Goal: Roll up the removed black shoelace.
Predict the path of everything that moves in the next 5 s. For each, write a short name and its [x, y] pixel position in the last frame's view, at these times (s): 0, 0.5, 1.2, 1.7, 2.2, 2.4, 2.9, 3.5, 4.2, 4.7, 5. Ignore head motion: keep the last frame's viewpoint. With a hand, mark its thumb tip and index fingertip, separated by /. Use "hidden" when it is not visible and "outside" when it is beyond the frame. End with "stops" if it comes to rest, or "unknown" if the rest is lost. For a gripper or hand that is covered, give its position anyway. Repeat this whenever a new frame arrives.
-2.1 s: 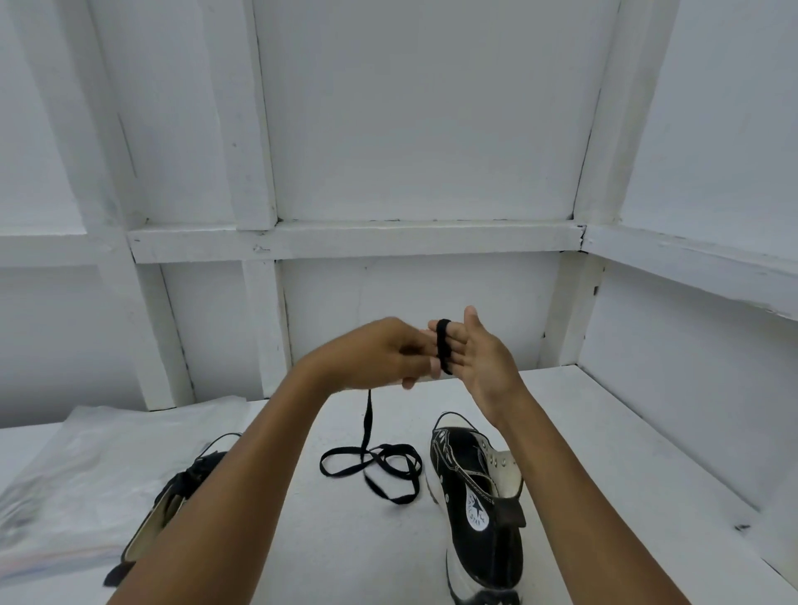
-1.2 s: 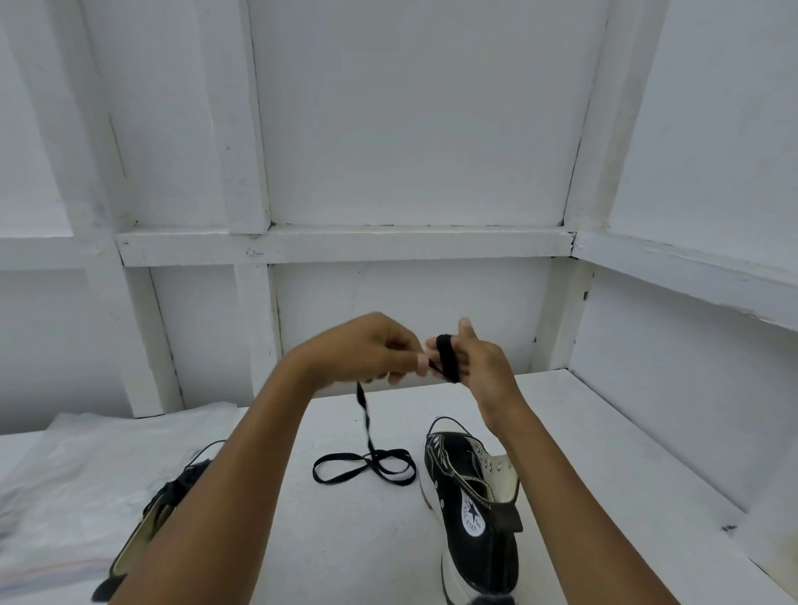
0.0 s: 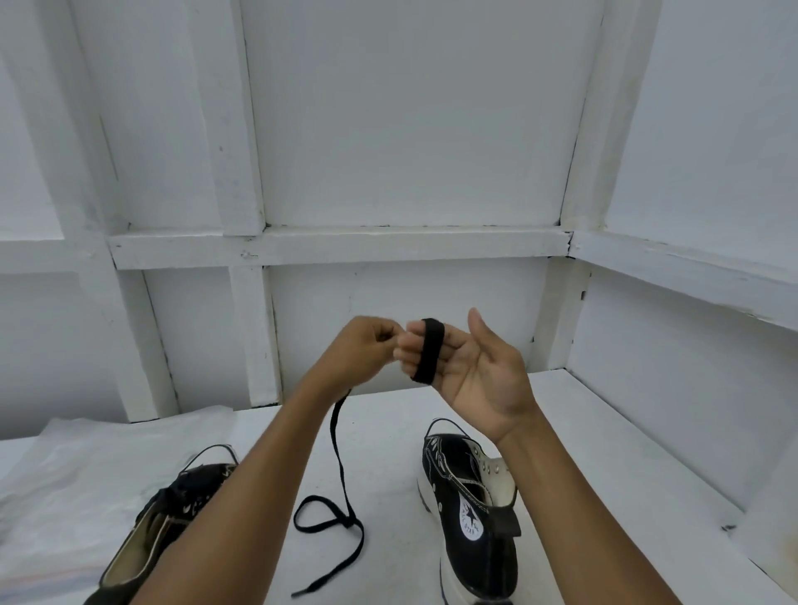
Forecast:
black shoelace: [429, 353] [437, 359] [459, 350] [454, 348] [463, 370] [472, 371] [486, 355] [560, 444] outside outside outside
left hand: [403, 341]/[402, 358] [430, 332]/[417, 350] [443, 370]/[439, 390] [422, 318]/[420, 339] [443, 359]/[441, 373] [436, 302]/[436, 311] [474, 387]/[462, 404] [559, 407]/[553, 393] outside outside outside
right hand: [465, 309]/[404, 328] [465, 314]/[416, 341] [487, 310]/[442, 321] [491, 301]/[428, 326] [477, 323]/[436, 361] [491, 318]/[443, 376] [507, 328]/[470, 327] [557, 389]/[527, 433] outside outside outside

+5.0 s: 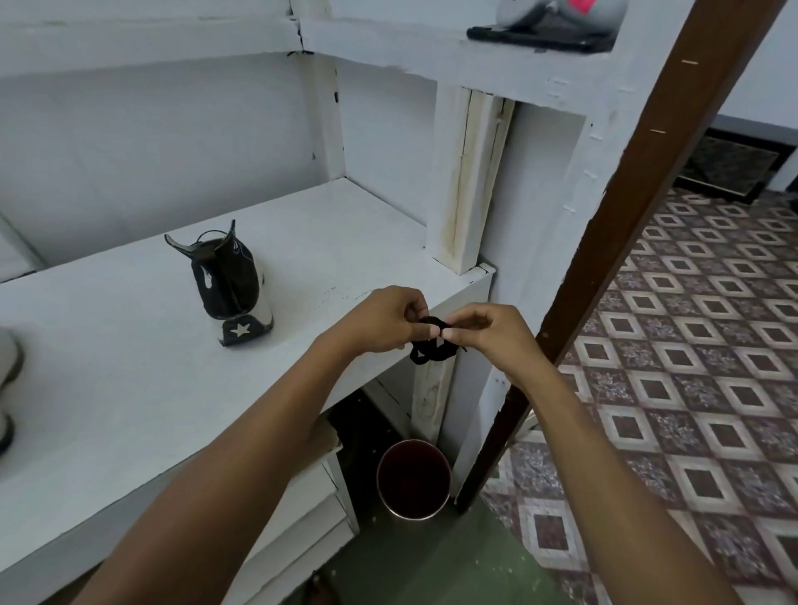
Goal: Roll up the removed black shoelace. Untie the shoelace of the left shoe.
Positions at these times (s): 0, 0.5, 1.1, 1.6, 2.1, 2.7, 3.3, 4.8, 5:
left hand: [435, 329]/[421, 324] [416, 320]/[411, 300] [175, 260]/[189, 259] outside outside outside outside outside outside
right hand: [443, 335]/[445, 322] [448, 339]/[439, 328] [246, 274]/[237, 273] outside outside outside outside outside outside

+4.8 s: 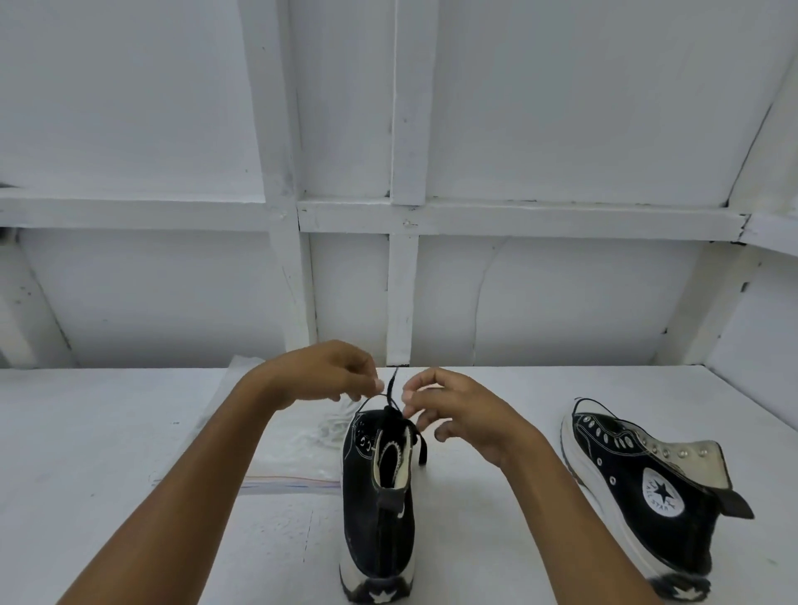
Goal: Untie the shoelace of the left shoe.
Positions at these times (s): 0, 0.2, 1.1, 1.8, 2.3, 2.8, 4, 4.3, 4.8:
black high-top sneaker: [379, 501] [379, 501] [379, 501] [379, 501] [378, 504] [381, 506] [455, 510] stops
black shoelace: [394, 409] [398, 424] [398, 384] [371, 429] [373, 433] [401, 438] [451, 438] [467, 413] [466, 438]
left hand: [384, 383]/[377, 392] [401, 423]/[390, 427] [368, 362]/[372, 338] [321, 335]/[308, 360] [370, 394]/[361, 404] [380, 422]/[357, 448] [416, 435]/[423, 426] [423, 431]/[440, 421] [429, 431]/[461, 418]
right hand: [402, 400]/[405, 399] [397, 428]/[405, 428] [425, 404]/[421, 389] [468, 378]/[469, 366] [393, 424]/[407, 435] [426, 425]/[452, 435] [467, 447]/[447, 408] [495, 395]/[491, 402] [476, 429]/[478, 433]

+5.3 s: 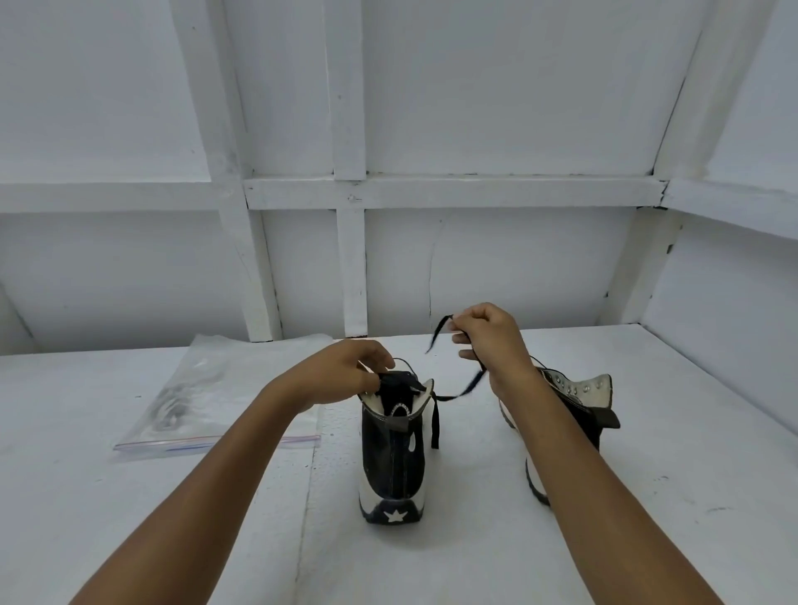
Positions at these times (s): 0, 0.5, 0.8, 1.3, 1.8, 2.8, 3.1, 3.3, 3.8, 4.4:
black shoelace: [459, 389] [425, 393] [423, 383] [388, 373] [390, 343] [398, 380] [410, 375] [412, 373] [397, 360] [393, 385]
left hand: [372, 381]/[392, 368] [411, 383]/[418, 382] [413, 380]/[421, 379] [365, 356]/[396, 339] [393, 326]/[391, 334] [376, 388]/[386, 375] stops
right hand: [457, 321]/[456, 321] [435, 363]/[448, 385] [438, 382]/[450, 391] [438, 384]/[445, 393] [443, 391]/[449, 396] [403, 373]/[405, 375] [420, 351]/[427, 345] [412, 348]/[410, 343] [400, 344]/[399, 353] [391, 395]/[395, 392]

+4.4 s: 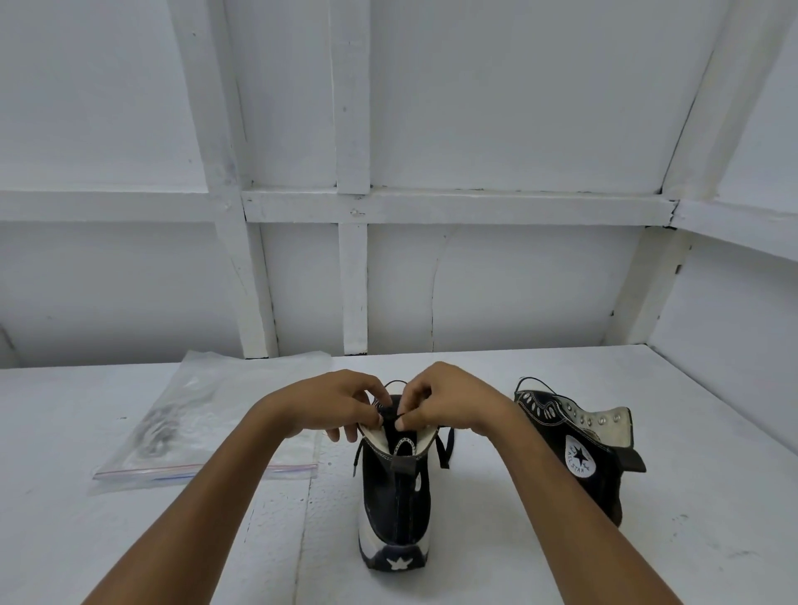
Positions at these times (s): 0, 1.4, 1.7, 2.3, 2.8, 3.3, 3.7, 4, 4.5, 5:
black shoelace: [397, 414] [461, 430] [412, 413] [412, 408] [413, 413] [394, 384] [419, 426] [358, 373] [339, 432] [391, 415]
left hand: [376, 416]/[393, 407] [374, 419]/[387, 413] [405, 401]/[410, 402] [406, 387]/[399, 392] [425, 387]/[418, 395] [405, 343]/[397, 354] [419, 418]/[416, 421] [378, 327]/[382, 338] [364, 379]/[352, 388] [376, 419]/[372, 428]
right hand: [395, 426]/[399, 423] [465, 360]/[467, 355] [419, 405]/[434, 419] [441, 425]/[443, 431] [437, 423]/[445, 429] [438, 422]/[443, 431] [437, 420]/[442, 428] [442, 427]/[444, 433] [436, 415]/[438, 414] [402, 413]/[391, 411]

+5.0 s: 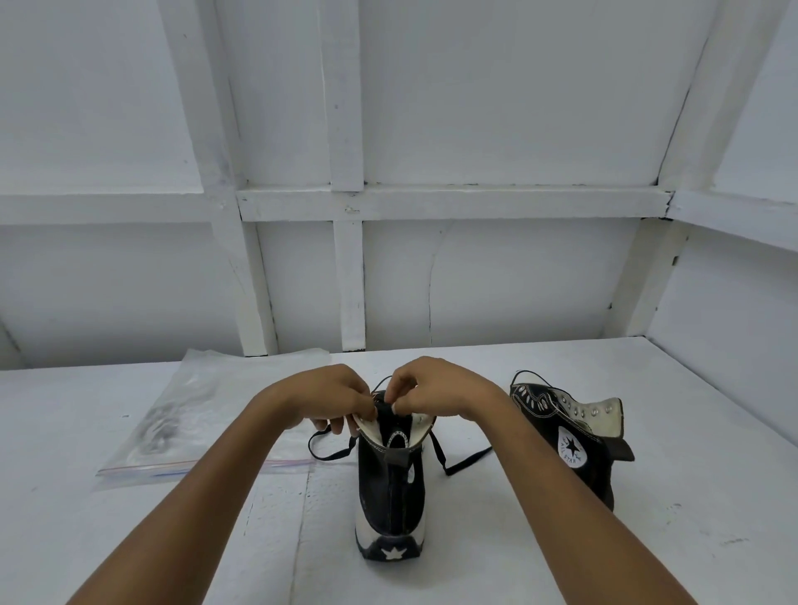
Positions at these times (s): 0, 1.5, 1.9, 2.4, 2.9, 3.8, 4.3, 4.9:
black shoelace: [387, 409] [440, 398] [399, 397] [404, 415] [458, 390] [418, 420] [377, 401] [391, 362]
left hand: [371, 413]/[367, 422] [374, 407]/[366, 415] [372, 407]/[366, 414] [373, 407]/[366, 415] [374, 407]/[367, 416] [418, 418]/[410, 416] [381, 379]/[380, 380] [405, 337]/[404, 352]
right hand: [397, 407]/[386, 405] [413, 349]/[420, 352] [382, 384]/[387, 390] [393, 419]/[398, 411] [446, 347]/[439, 350] [429, 427]/[434, 429] stops

